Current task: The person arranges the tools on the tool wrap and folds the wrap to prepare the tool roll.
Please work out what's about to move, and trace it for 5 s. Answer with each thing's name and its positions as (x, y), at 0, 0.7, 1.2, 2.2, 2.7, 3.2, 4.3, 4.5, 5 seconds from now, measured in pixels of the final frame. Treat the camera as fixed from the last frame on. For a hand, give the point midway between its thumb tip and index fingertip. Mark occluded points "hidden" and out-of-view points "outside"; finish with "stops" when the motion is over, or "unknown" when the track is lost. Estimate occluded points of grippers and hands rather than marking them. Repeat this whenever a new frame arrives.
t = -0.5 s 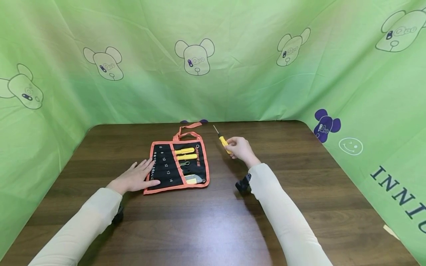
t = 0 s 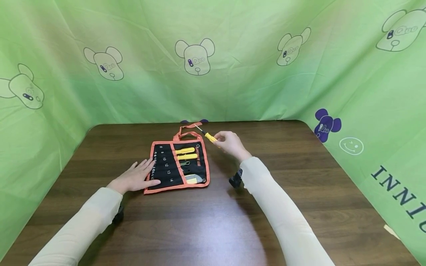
yellow-handled screwdriver: (208, 136) (196, 139) (194, 143) (189, 145) (187, 145) (183, 146) stops
right hand: (225, 141) (214, 142) (212, 144) (208, 144) (208, 143) (204, 145) (196, 147) (197, 147) (206, 149)

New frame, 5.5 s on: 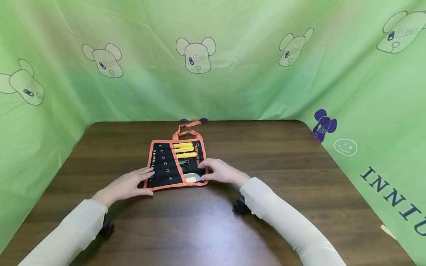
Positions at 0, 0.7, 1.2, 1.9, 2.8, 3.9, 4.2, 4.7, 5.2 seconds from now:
black tool wrap with orange trim: (176, 164) (177, 164) (177, 159) (177, 156) (177, 154) (179, 156) (180, 156) (180, 152) (180, 150)
left hand: (166, 182) (161, 190) (157, 178) (159, 156) (165, 154) (165, 157) (165, 152) (166, 145) (169, 145)
right hand: (210, 173) (218, 183) (217, 174) (215, 155) (208, 154) (212, 156) (215, 150) (213, 144) (212, 145)

